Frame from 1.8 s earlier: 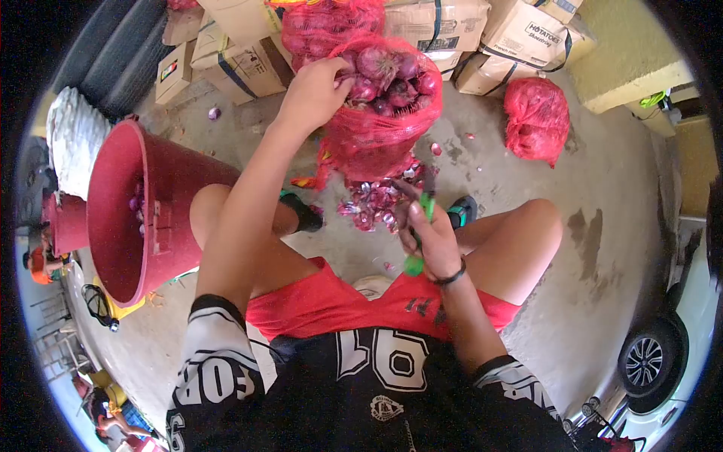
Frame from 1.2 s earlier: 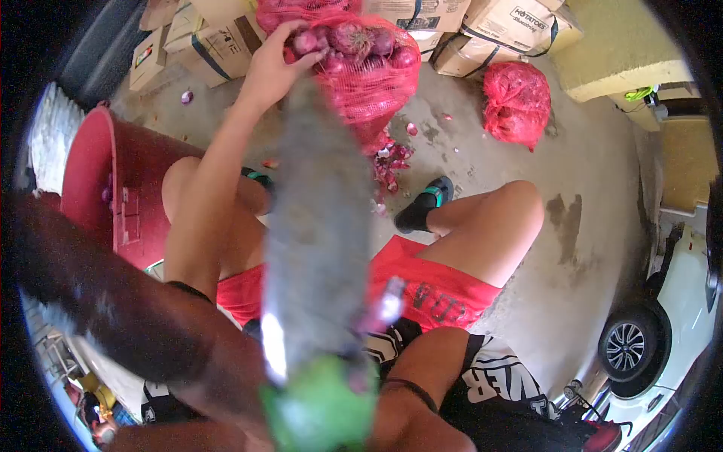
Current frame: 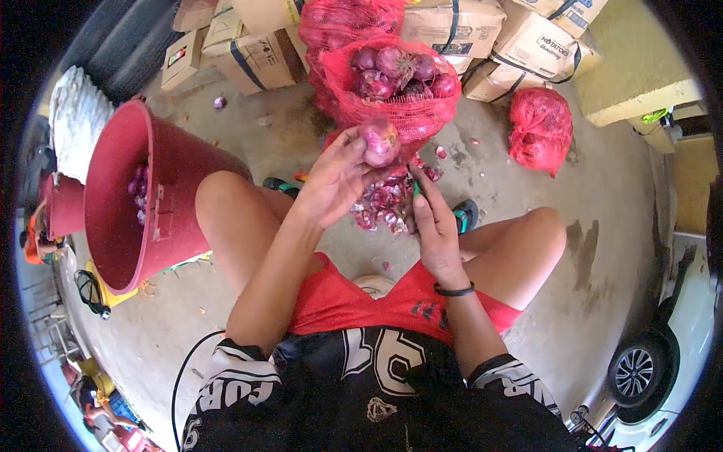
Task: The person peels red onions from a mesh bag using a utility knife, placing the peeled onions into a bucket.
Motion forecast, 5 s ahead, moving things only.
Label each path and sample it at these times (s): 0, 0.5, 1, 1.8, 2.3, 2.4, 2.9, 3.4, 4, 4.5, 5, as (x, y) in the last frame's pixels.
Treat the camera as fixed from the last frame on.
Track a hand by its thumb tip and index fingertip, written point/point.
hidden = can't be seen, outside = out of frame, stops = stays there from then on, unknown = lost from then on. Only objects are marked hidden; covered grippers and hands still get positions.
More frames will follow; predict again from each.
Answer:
green-handled knife: (416, 186) (409, 177) (409, 180) (426, 189) (436, 185) (441, 183) (430, 177) (409, 180) (421, 187) (425, 190) (462, 177)
red onion: (378, 142) (389, 155) (386, 161) (396, 163) (385, 172) (386, 178) (390, 157) (390, 156) (392, 162) (380, 152) (377, 166)
left hand: (355, 137)/(378, 126) (387, 173)/(383, 133) (380, 170)/(382, 139) (384, 167)/(393, 140) (386, 182)/(388, 151) (384, 189)/(391, 155) (385, 164)/(381, 140) (389, 171)/(379, 145) (387, 176)/(380, 144) (373, 157)/(379, 128) (370, 162)/(380, 142)
right hand: (413, 201)/(415, 174) (407, 190)/(417, 153) (407, 192)/(415, 155) (427, 184)/(417, 159) (442, 179)/(429, 156) (452, 170)/(435, 153) (427, 184)/(446, 154) (404, 190)/(420, 153) (429, 185)/(418, 160) (430, 194)/(417, 163) (469, 170)/(462, 148)

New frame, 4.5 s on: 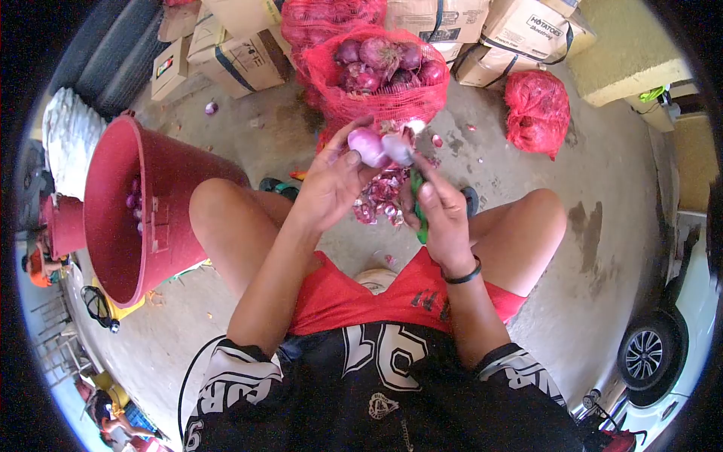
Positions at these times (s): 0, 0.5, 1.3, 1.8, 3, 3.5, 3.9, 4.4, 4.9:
green-handled knife: (416, 183) (455, 167) (393, 184) (397, 181) (423, 177) (405, 181) (410, 183) (404, 186) (401, 188)
red onion: (367, 147) (366, 161) (362, 153) (373, 162) (369, 159) (376, 164) (374, 158) (378, 167) (376, 167)
left hand: (359, 153)/(365, 123) (356, 159)/(367, 136) (366, 171)/(355, 132) (379, 175)/(371, 135) (365, 173)/(364, 135) (372, 173)/(373, 140) (376, 171)/(370, 134) (376, 174)/(377, 149) (376, 176)/(378, 146)
right hand: (421, 187)/(406, 156) (462, 159)/(454, 136) (391, 197)/(399, 154) (396, 190)/(396, 150) (419, 190)/(427, 152) (403, 194)/(402, 160) (406, 195)/(414, 154) (400, 201)/(405, 155) (400, 201)/(400, 159)

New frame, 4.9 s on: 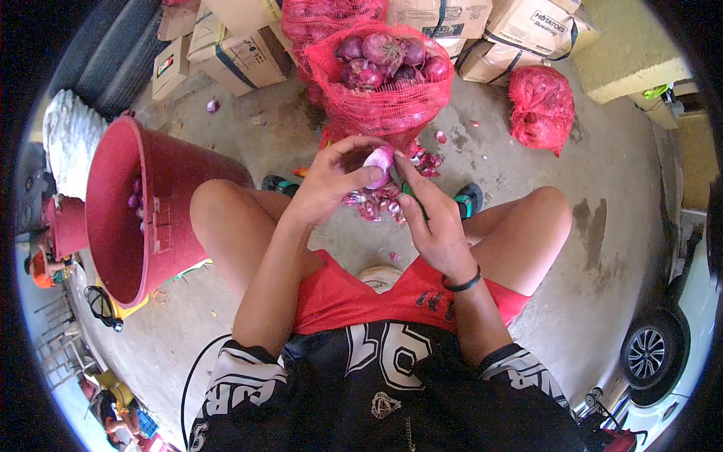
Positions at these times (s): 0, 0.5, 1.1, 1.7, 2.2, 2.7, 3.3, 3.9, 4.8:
green-handled knife: (406, 186) (426, 198) (437, 197) (436, 179) (458, 169) (456, 171) (401, 175) (425, 170) (420, 177)
red onion: (380, 165) (385, 173) (382, 172) (389, 167) (393, 189) (374, 156) (382, 158) (322, 126) hidden
left hand: (379, 174)/(382, 144) (378, 198)/(382, 140) (385, 188)/(383, 140) (393, 188)/(387, 141) (394, 211)/(399, 153) (358, 153)/(374, 130) (380, 175)/(374, 135) (316, 138)/(310, 106) (361, 51)/(350, 35)
right hand: (404, 201)/(404, 157) (429, 177)/(418, 148) (441, 172)/(431, 146) (409, 180)/(415, 165) (431, 167)/(440, 170) (433, 173)/(446, 162) (401, 188)/(409, 150) (423, 183)/(423, 163) (419, 188)/(421, 172)

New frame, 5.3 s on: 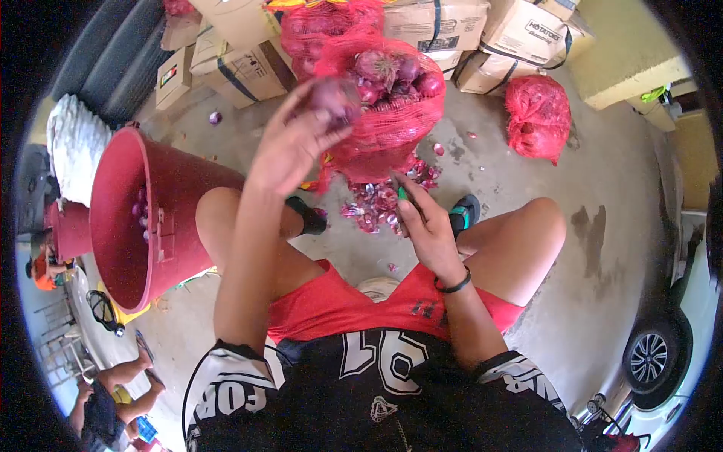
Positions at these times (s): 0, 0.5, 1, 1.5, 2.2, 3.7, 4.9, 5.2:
green-handled knife: (401, 192) (389, 197) (396, 201) (400, 195) (442, 193) (398, 211) (387, 195) (404, 191)
dark red onion: (334, 102) (372, 175) (368, 189) (375, 185) (373, 194) (364, 185) stops
left hand: (324, 117)/(322, 84) (376, 200)/(365, 155) (362, 191)/(369, 166) (375, 200)/(373, 169) (371, 208)/(376, 168) (359, 202)/(364, 165) (371, 201)/(354, 164) (369, 201)/(352, 163)
right hand: (400, 205)/(399, 181) (389, 209)/(398, 169) (391, 214)/(395, 181) (398, 206)/(398, 183) (448, 181)/(436, 160) (408, 205)/(387, 186) (388, 204)/(390, 170) (400, 203)/(408, 168)

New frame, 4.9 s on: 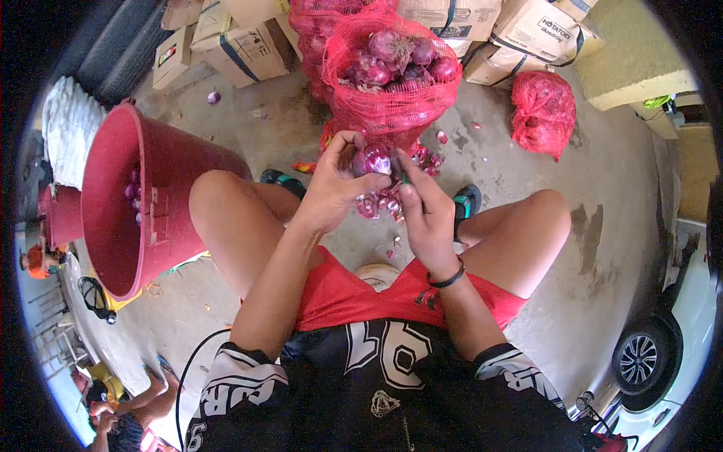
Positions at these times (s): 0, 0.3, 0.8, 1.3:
green-handled knife: (403, 177) (419, 174) (399, 182) (425, 181)
right hand: (404, 186)/(408, 151) (415, 187)/(424, 151) (396, 196)/(397, 158) (430, 175)/(420, 149)

